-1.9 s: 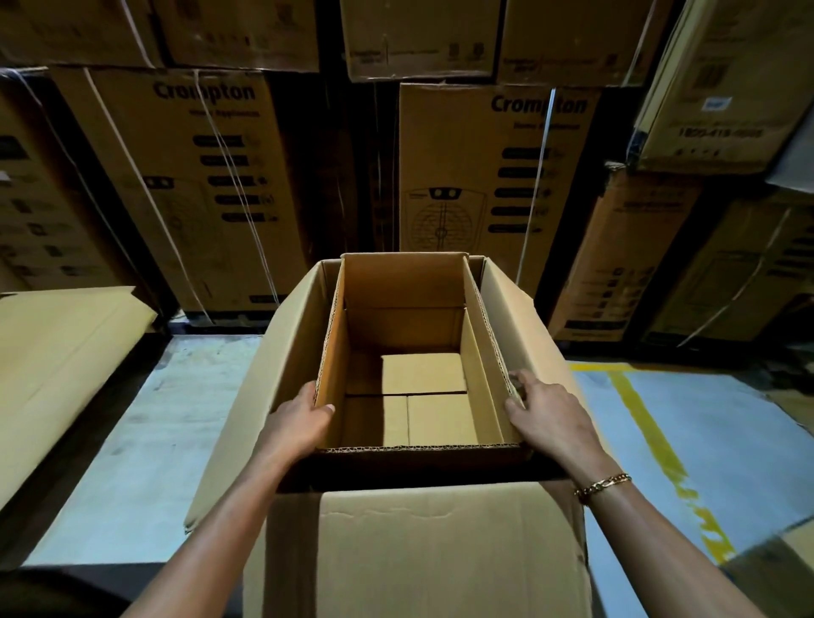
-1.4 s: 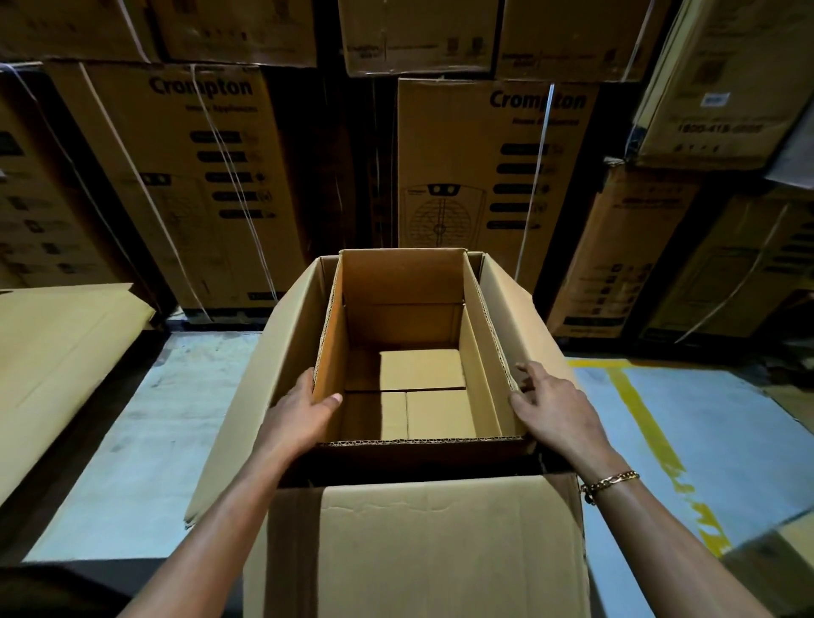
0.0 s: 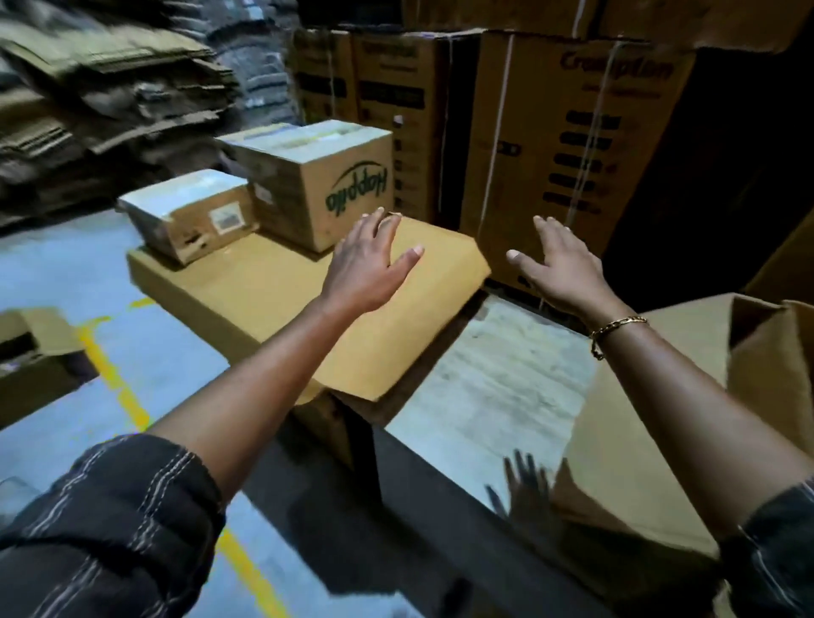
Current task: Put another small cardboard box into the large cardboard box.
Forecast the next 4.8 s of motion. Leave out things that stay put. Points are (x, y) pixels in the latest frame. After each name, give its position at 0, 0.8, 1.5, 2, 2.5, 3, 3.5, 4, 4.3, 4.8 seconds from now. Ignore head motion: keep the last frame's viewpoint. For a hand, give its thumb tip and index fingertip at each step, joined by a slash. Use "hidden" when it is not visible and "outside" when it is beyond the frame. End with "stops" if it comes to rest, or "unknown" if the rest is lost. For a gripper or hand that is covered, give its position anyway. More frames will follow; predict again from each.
Happilo cardboard box: (320, 185) (320, 185) (300, 174) (304, 175) (309, 215) (312, 203) (309, 182) (290, 173) (294, 168) (305, 202)
left hand: (416, 245)/(395, 211) (219, 183)/(208, 171) (246, 136)/(241, 134) (248, 143)/(253, 149) (253, 167)/(251, 184) (272, 166)/(282, 179) (261, 206)/(266, 183) (233, 104)/(251, 129) (253, 106)/(264, 123) (242, 231)/(252, 201)
right hand: (511, 250)/(538, 216) (286, 183)/(314, 170) (298, 152)/(324, 161) (306, 157)/(322, 170) (330, 188)/(342, 214) (328, 174)/(340, 196) (311, 220)/(345, 203) (331, 116)/(333, 151) (317, 117)/(337, 144) (305, 253)/(330, 233)

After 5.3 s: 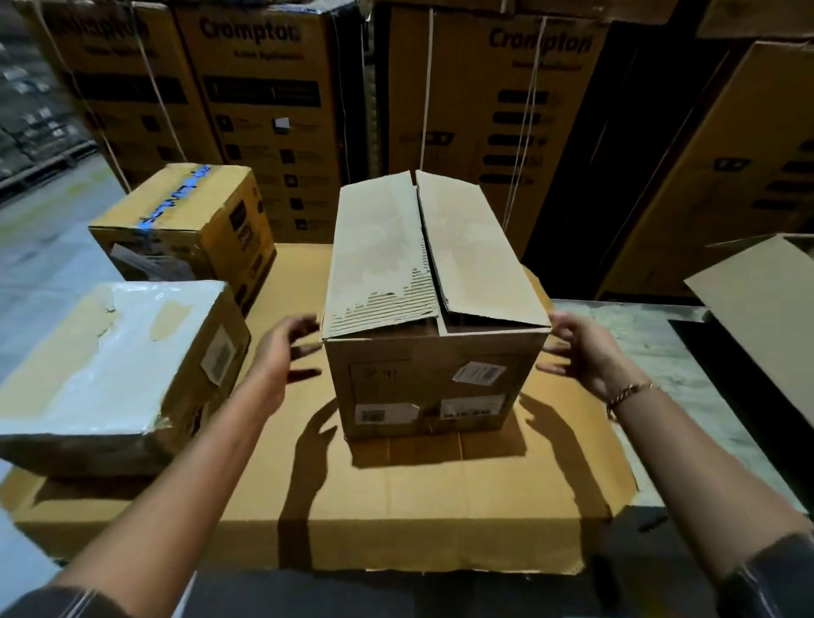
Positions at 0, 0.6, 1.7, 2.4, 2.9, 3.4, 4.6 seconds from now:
Happilo cardboard box: (430, 306) (442, 254) outside outside outside outside outside
left hand: (302, 321)/(322, 320) (384, 267)/(362, 255) outside outside outside outside outside
right hand: (553, 322)/(540, 323) (500, 273)/(509, 262) outside outside outside outside outside

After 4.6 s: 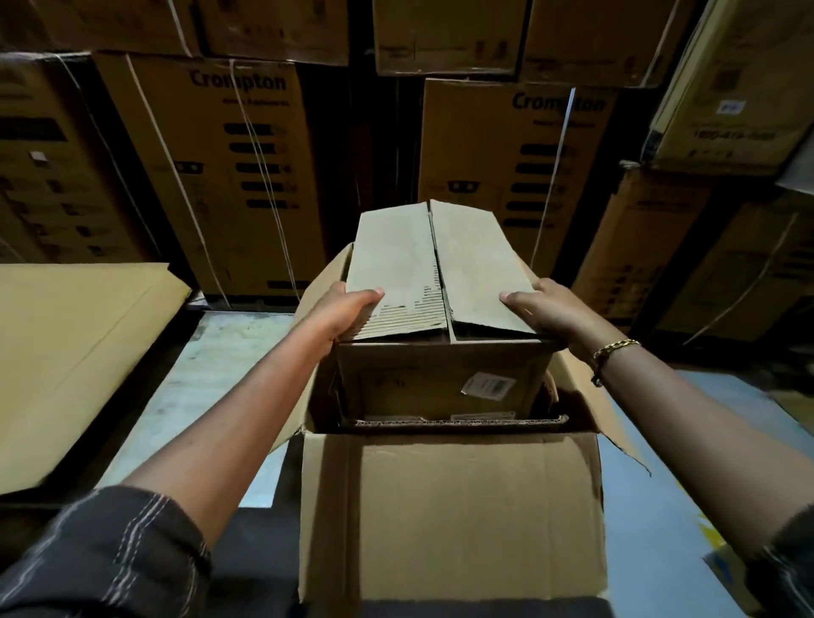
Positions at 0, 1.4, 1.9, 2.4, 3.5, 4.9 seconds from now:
Happilo cardboard box: (445, 312) (440, 328) (438, 332) (437, 335) (439, 360) (431, 348)
left hand: (388, 290)/(369, 291) (322, 300)/(312, 266) (315, 346)/(283, 330) (385, 328)/(381, 318) (428, 395)/(389, 420) (383, 242)/(359, 225)
right hand: (502, 295)/(514, 299) (562, 310)/(557, 286) (564, 346)/(586, 340) (479, 325)/(488, 334) (477, 393)/(504, 422) (483, 223)/(496, 230)

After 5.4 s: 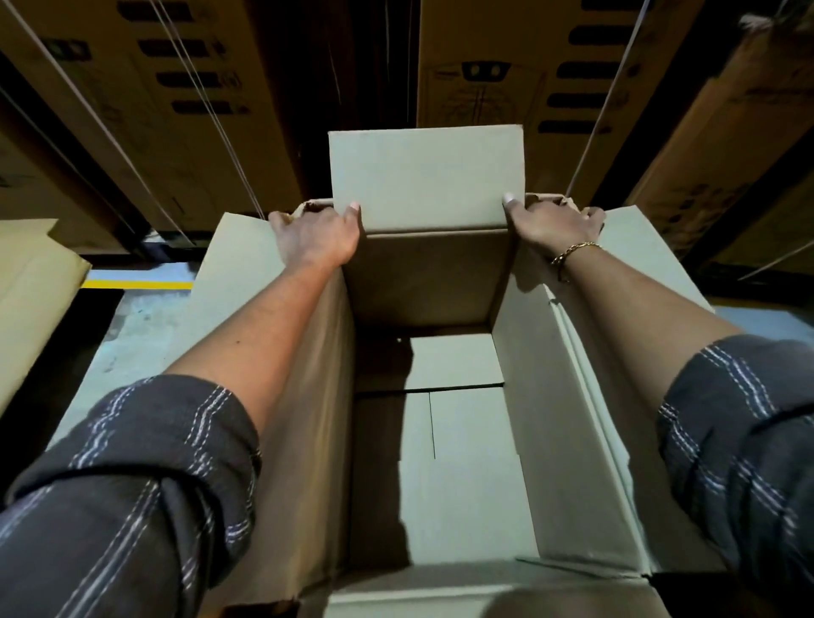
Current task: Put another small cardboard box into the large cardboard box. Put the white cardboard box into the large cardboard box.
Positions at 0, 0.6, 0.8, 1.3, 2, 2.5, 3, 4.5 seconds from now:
Happilo cardboard box: (439, 389) (436, 392) (437, 390) (445, 398) (447, 418) stops
left hand: (351, 204)/(328, 235) (355, 205)/(321, 197) (358, 216)/(337, 193) (361, 297)/(324, 246) (255, 521)/(190, 404) outside unknown
right hand: (512, 195)/(530, 236) (510, 204)/(534, 240) (514, 220)/(532, 227) (555, 308)/(580, 252) (566, 467)/(597, 358) outside outside outside

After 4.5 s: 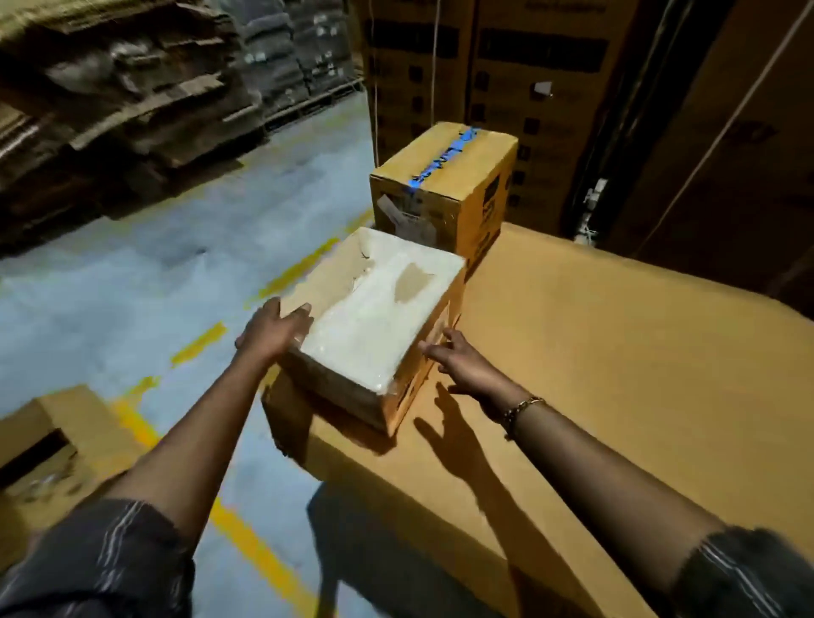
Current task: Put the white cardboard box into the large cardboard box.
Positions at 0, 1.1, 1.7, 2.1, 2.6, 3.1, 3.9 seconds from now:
white-topped cardboard box: (375, 325) (643, 390) (692, 390) (672, 401) (634, 413) outside hidden
left hand: (312, 299)/(291, 319) (598, 360)/(570, 340) (606, 292)/(603, 318) (567, 357)/(582, 357) (617, 396)/(575, 387) outside/(806, 446) unknown
right hand: (420, 340)/(445, 322) (742, 404)/(729, 403) outside (791, 488)/(801, 458) (724, 440)/(716, 446) outside unknown

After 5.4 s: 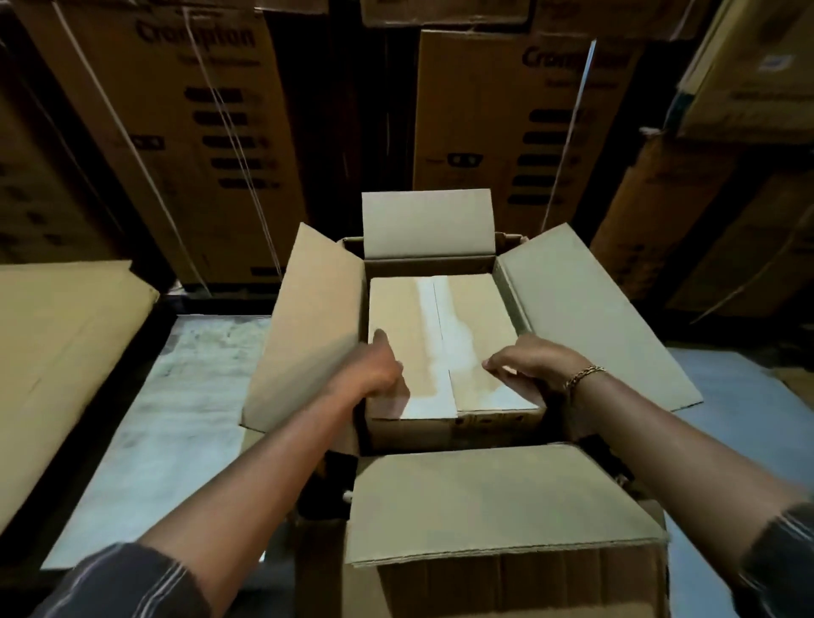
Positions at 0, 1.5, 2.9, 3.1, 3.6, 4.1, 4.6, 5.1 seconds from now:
white-topped cardboard box: (445, 357) (451, 365) (454, 371) (454, 370) (437, 363) (446, 363) (449, 354) (445, 352)
left hand: (397, 363)/(380, 341) (384, 365)/(376, 334) (406, 414)/(387, 362) (400, 405)/(390, 353) (398, 362)/(385, 311) (399, 348)/(386, 292) (387, 347)/(373, 296) (388, 329)/(371, 283)
right hand: (488, 366)/(508, 375) (515, 365)/(519, 349) (496, 427)/(508, 426) (484, 400)/(493, 400) (455, 353)/(460, 345) (476, 333)/(481, 320) (465, 270)/(478, 265) (470, 280)/(490, 266)

